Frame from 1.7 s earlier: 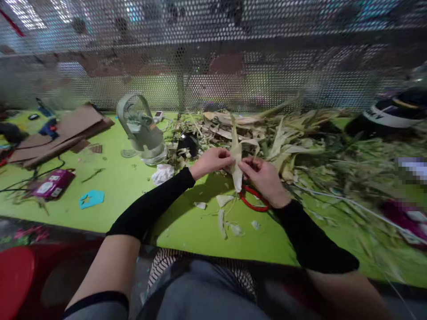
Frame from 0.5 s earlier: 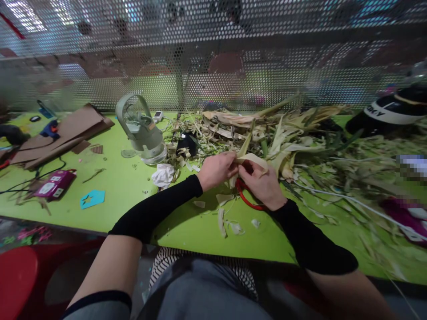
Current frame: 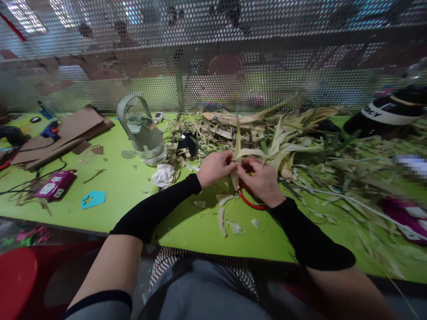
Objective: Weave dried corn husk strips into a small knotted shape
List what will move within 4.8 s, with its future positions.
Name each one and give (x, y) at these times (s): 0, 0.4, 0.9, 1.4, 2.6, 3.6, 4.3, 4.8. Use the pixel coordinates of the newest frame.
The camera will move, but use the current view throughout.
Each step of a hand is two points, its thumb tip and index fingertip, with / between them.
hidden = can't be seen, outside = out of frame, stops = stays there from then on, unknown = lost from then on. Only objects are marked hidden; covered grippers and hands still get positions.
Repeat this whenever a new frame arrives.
pale dried corn husk strip: (237, 161) (216, 153) (235, 168) (236, 167) (227, 164) (242, 164) (239, 166) (229, 170)
left hand: (229, 162)/(229, 165) (218, 154)/(216, 158) (235, 171)/(232, 173) (238, 168)/(231, 175) (227, 137)/(238, 139) (243, 163)/(242, 173) (243, 157)/(242, 172) (236, 156)/(239, 166)

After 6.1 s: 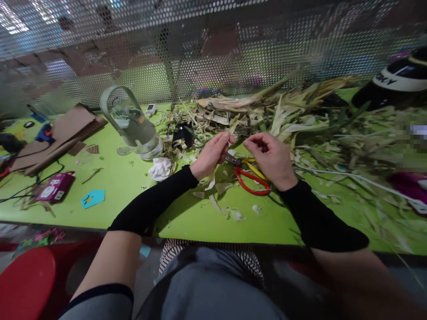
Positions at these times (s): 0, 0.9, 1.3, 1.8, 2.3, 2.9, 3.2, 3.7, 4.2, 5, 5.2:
pale dried corn husk strip: (224, 148) (193, 161) (195, 163) (194, 159) (195, 150) (191, 153) (193, 151) (219, 145) (213, 141) (216, 135) (225, 145)
scissors with red and yellow handles: (246, 170) (246, 170) (244, 170) (240, 169) (237, 159) (210, 189) stops
left hand: (232, 125)/(231, 142) (194, 136)/(196, 149) (200, 144)/(201, 155) (198, 141)/(200, 153) (199, 143)/(201, 154) (192, 137)/(195, 148) (196, 135)/(198, 147) (222, 127)/(222, 138) (215, 132)/(215, 144) (218, 126)/(219, 138) (225, 136)/(225, 147)
right hand: (241, 141)/(246, 144) (246, 154)/(249, 156) (249, 160)/(254, 159) (238, 157)/(246, 158) (240, 145)/(246, 147) (221, 161)/(223, 157) (208, 167)/(210, 167) (244, 121)/(252, 122) (261, 152)/(268, 149) (233, 144)/(233, 153) (234, 143)/(238, 152)

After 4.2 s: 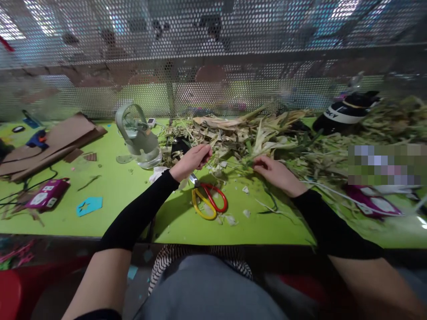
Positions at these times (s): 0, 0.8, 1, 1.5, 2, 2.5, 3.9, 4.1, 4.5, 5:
pale dried corn husk strip: (209, 154) (212, 149) (219, 158) (222, 158) (223, 160) (230, 164) (218, 159) (218, 159) (218, 159) (222, 155)
left hand: (211, 146)/(211, 156) (213, 141)/(214, 151) (218, 150)/(219, 159) (220, 157)/(221, 166) (223, 160)/(223, 168) (233, 169)/(229, 178) (221, 155)/(217, 161) (220, 155)/(214, 160) (218, 153)/(216, 159) (221, 154)/(218, 159)
right hand: (248, 164)/(253, 162) (225, 156)/(226, 165) (226, 156)/(230, 164) (227, 156)/(229, 161) (226, 157)/(228, 164) (227, 158)/(232, 164) (221, 160)/(220, 162) (220, 161)/(220, 163) (219, 162)/(220, 165) (224, 155)/(227, 155)

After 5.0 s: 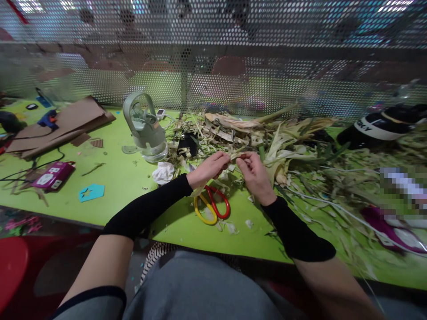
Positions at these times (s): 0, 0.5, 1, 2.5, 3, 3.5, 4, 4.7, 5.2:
pale dried corn husk strip: (231, 158) (230, 157) (232, 159) (226, 157) (224, 158) (224, 158) (234, 161) (226, 158) (219, 166)
left hand: (230, 157)/(226, 162) (227, 157)/(229, 167) (232, 160)/(233, 169) (227, 159)/(225, 153) (226, 160)/(226, 155) (224, 150)/(220, 148) (223, 173)/(226, 174) (230, 155)/(225, 156) (226, 156)/(223, 157)
right hand: (234, 159)/(237, 158) (232, 159)/(232, 162) (233, 159)/(232, 167) (230, 163)/(226, 159) (228, 164)/(224, 163) (229, 164)/(224, 165) (237, 162)/(231, 162) (229, 164)/(224, 169) (227, 167)/(225, 159)

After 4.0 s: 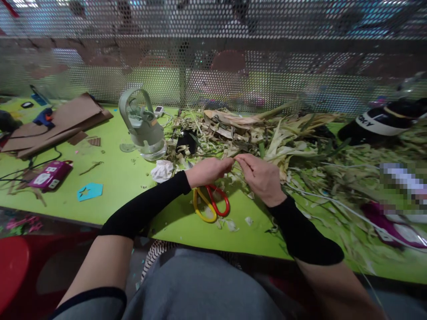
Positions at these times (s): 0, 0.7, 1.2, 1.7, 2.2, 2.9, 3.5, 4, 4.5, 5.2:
pale dried corn husk strip: (234, 158) (226, 155) (218, 163) (222, 162) (231, 159) (221, 166) (224, 166) (236, 166) (236, 165) (238, 168)
left hand: (223, 170)/(226, 171) (229, 152)/(225, 153) (225, 153)/(223, 154) (227, 155)/(225, 155) (224, 168)/(224, 170) (228, 153)/(226, 152) (227, 162)/(233, 157) (231, 166)/(244, 161) (239, 157)/(242, 165) (242, 162)/(241, 164)
right hand: (236, 159)/(231, 159) (229, 161)/(224, 167) (226, 164)/(224, 156) (233, 159)/(230, 157) (232, 160)/(229, 162) (230, 162)/(233, 156) (234, 158)/(237, 153) (231, 155)/(247, 155) (229, 159)/(250, 154) (236, 166)/(243, 169)

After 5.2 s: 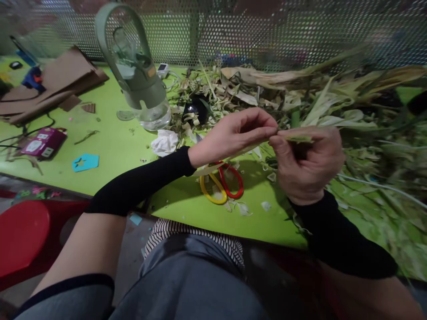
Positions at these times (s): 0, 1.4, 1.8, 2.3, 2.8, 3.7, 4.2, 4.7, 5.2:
pale dried corn husk strip: (267, 140) (238, 158) (221, 156) (223, 153) (222, 155) (223, 155) (218, 148) (225, 166) (221, 156)
left hand: (274, 130)/(272, 134) (245, 146)/(243, 147) (226, 160)/(223, 161) (226, 168)/(226, 157) (226, 168)/(229, 159) (227, 166)/(228, 157) (223, 165)/(224, 164) (227, 163)/(225, 164) (224, 156)/(222, 156)
right hand: (265, 135)/(273, 141) (238, 166)/(231, 168) (219, 172)/(220, 169) (226, 162)/(231, 164) (227, 161)/(229, 160) (226, 154)/(232, 160) (220, 155)/(234, 158) (235, 146)/(242, 151) (226, 159)/(229, 165)

